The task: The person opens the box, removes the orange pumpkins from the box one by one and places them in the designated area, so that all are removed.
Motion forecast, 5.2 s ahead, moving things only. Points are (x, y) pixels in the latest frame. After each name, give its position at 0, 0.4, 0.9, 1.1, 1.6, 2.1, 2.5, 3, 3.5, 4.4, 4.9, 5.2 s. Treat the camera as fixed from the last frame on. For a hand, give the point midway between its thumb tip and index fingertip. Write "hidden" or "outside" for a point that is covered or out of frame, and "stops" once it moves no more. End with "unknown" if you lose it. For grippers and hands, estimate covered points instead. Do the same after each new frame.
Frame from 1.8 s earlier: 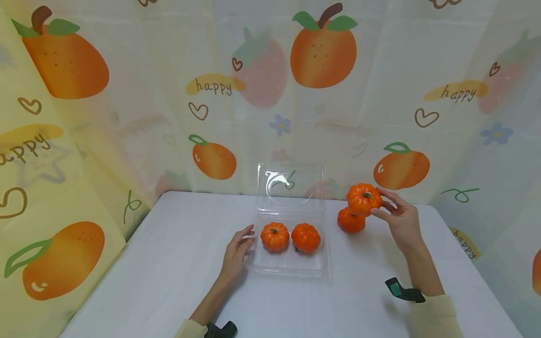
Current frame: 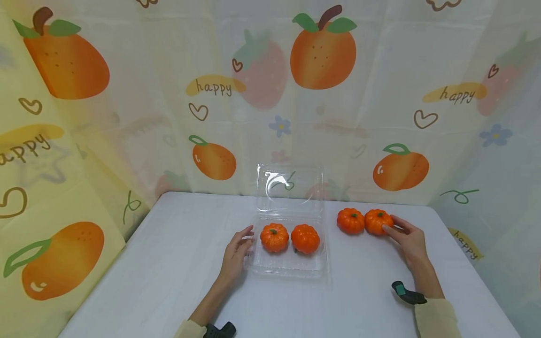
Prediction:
right hand: (382, 219) (384, 219) (386, 218) (389, 217) (392, 208) (391, 201) (374, 202) (355, 206) (334, 214) (301, 232) (289, 236) (288, 240)

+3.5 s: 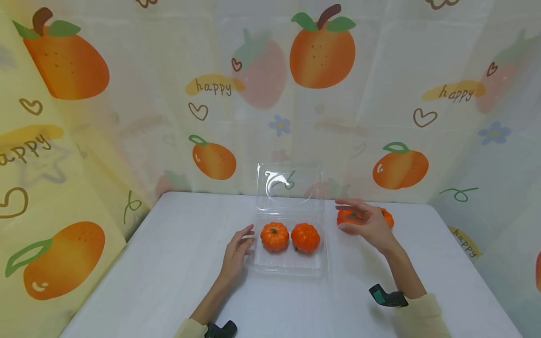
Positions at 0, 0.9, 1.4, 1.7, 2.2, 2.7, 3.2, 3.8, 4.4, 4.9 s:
small orange pumpkin: (305, 238) (305, 238) (304, 241) (302, 245) (301, 249) (301, 248) (301, 238) (302, 235) stops
right hand: (334, 213) (301, 230) (289, 235) (289, 239) (288, 245) (291, 243) (293, 230) (297, 231) (302, 231) (304, 232)

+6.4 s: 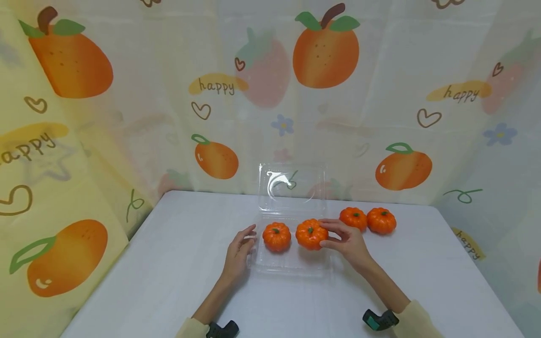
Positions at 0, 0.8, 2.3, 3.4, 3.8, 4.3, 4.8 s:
small orange pumpkin: (311, 235) (328, 238) (355, 247) stops
right hand: (316, 231) (333, 236) (361, 244) (367, 238) (366, 230) (355, 216) (350, 204)

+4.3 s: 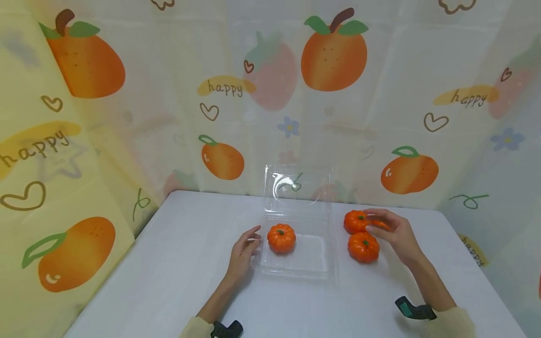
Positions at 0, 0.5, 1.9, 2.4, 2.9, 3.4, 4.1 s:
right hand: (361, 218) (356, 207) (323, 205) (301, 218) (285, 225) (279, 234) (277, 243)

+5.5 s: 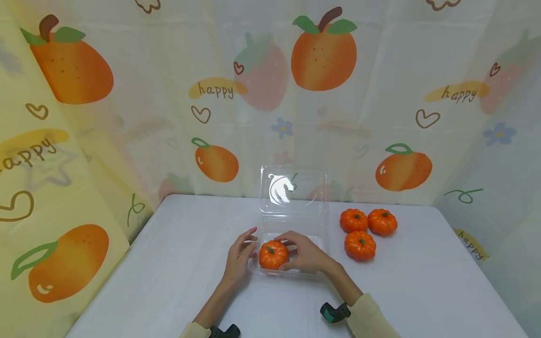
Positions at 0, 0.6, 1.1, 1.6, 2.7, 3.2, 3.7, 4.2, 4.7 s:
small orange pumpkin: (273, 255) (278, 241) (284, 238) (293, 240) (328, 242) (349, 232) (371, 227) (389, 231) (393, 244)
right hand: (271, 253) (276, 238) (281, 235) (292, 236) (330, 240) (351, 230) (373, 225) (389, 230) (392, 242)

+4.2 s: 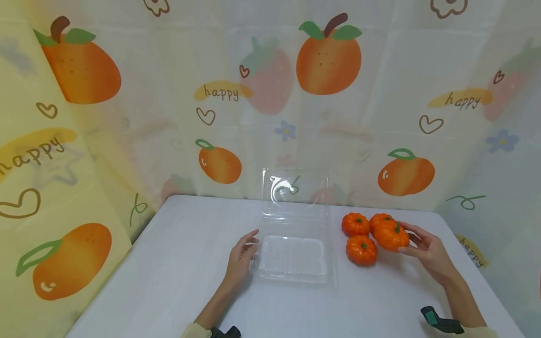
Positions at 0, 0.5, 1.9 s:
small orange pumpkin: (391, 236) (395, 248) (393, 250)
right hand: (391, 234) (394, 246) (391, 246)

